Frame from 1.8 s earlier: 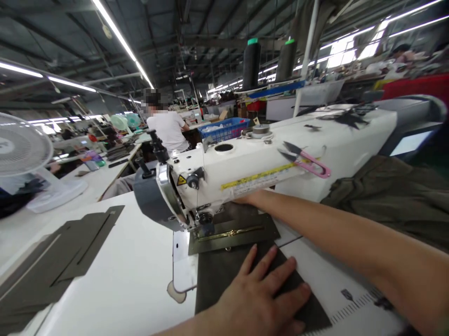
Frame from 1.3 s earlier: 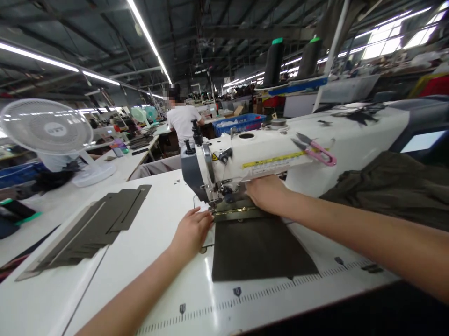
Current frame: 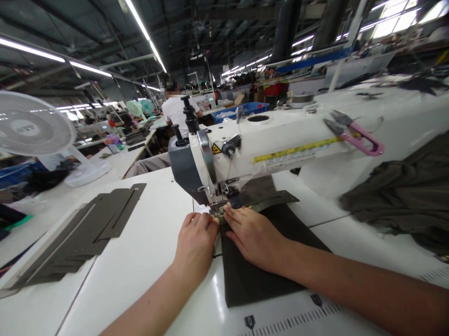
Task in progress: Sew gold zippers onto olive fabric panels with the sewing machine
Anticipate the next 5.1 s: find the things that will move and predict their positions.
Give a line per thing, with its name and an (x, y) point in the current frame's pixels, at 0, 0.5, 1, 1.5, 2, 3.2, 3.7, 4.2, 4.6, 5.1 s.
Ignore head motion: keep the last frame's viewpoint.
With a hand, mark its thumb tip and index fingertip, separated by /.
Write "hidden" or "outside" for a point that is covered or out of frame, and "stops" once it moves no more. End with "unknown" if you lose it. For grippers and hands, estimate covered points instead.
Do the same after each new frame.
olive zipper panel with slotted trim: (265, 241) (264, 237) (261, 232) (252, 240) (233, 283) (263, 222) (259, 268) (263, 267) (267, 269) (257, 266)
left hand: (214, 226)/(218, 226) (215, 221)/(216, 227) (214, 220)/(214, 225) (210, 228)/(216, 230) (217, 255)/(230, 247) (213, 222)/(212, 223) (209, 268)/(227, 252) (216, 255)/(226, 237) (214, 252)/(222, 242) (215, 245)/(227, 235)
right hand: (228, 230)/(222, 214) (229, 227)/(222, 215) (228, 225)/(220, 214) (269, 223)/(258, 213) (255, 294)/(260, 310) unknown

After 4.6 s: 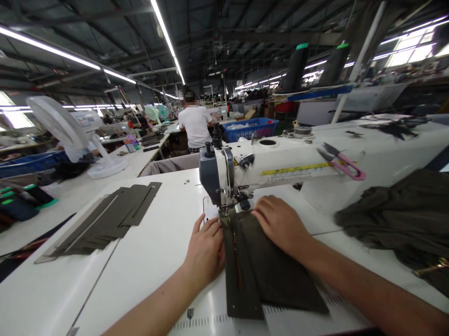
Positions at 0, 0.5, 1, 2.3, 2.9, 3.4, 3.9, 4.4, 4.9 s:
olive zipper panel with slotted trim: (265, 263) (257, 260) (255, 252) (259, 239) (255, 220) (251, 222) (251, 223) (253, 222) (255, 224)
left hand: (221, 245)/(229, 238) (223, 240)/(233, 233) (224, 236)/(234, 229) (224, 255)/(235, 250) (219, 235)/(229, 231) (217, 245)/(230, 231) (219, 246)/(235, 230) (222, 244)/(235, 230) (221, 248)/(233, 235)
right hand: (254, 212)/(253, 215) (234, 235)/(229, 221) (235, 230)/(227, 217) (247, 277)/(228, 268) (238, 249)/(226, 247) (231, 218)/(228, 216) (232, 213)/(237, 215) (232, 205)/(239, 208) (237, 269)/(230, 242)

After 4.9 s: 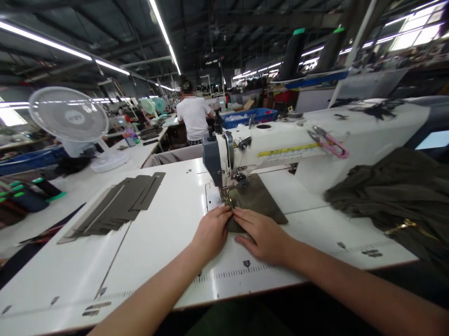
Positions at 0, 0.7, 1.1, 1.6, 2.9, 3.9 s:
olive zipper panel with slotted trim: (254, 203) (253, 195) (252, 197) (250, 191) (249, 189) (249, 187)
left hand: (224, 223)/(234, 213) (219, 216)/(232, 207) (223, 215)/(232, 214) (225, 204)/(229, 205) stops
right hand: (238, 238)/(231, 218) (236, 222)/(227, 208) (238, 218)/(229, 210) (238, 207)/(227, 200) (232, 201)/(231, 204) (232, 199)/(229, 203)

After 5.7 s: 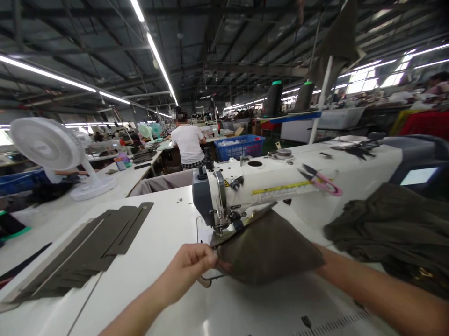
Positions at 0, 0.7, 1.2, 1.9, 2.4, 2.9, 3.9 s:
olive zipper panel with slotted trim: (265, 247) (254, 257) (266, 266) (261, 260) (259, 256) (259, 254) (267, 257)
left hand: (221, 260)/(222, 275) (301, 308)/(312, 290) (214, 254)/(218, 248) (218, 248)/(224, 250) (220, 244)/(223, 247) (217, 242)/(221, 247) (214, 248)/(215, 237)

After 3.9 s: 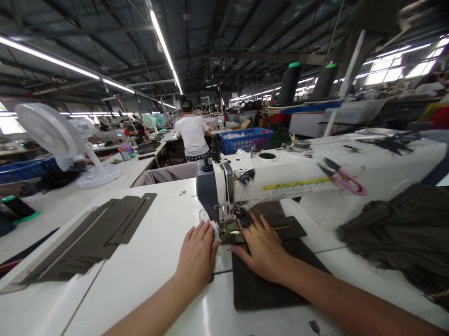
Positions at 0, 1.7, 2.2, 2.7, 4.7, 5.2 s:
olive zipper panel with slotted trim: (272, 254) hidden hidden hidden outside outside
right hand: (231, 246)/(237, 221) outside outside (347, 268)/(377, 293) (306, 334)/outside (264, 297)/(269, 306)

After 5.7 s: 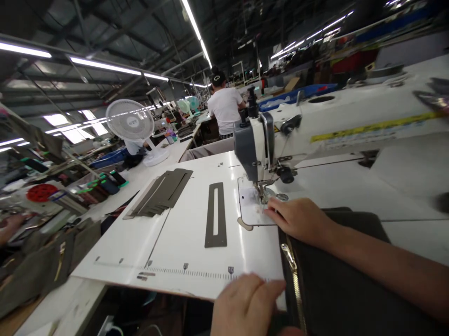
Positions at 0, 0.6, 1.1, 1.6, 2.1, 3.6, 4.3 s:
olive panel with gold zipper: (337, 275) (336, 272) (337, 256) (329, 253) (321, 248) (324, 253) (320, 234)
olive slotted trim strip: (215, 214) (215, 214) (215, 214) (215, 214) (225, 242) (275, 256) (265, 233)
left hand: outside/(286, 280) (291, 298)/(281, 221) (298, 290)/(278, 215) (276, 246)/(277, 245) (234, 307)/(228, 240) (262, 227)/(272, 219) (260, 226)/(271, 214)
right hand: (264, 211)/(269, 213) (326, 209)/(342, 214) (341, 195)/(335, 187) (289, 236)/(278, 212) (292, 234)/(274, 213) (286, 232)/(269, 207) (280, 229)/(269, 201)

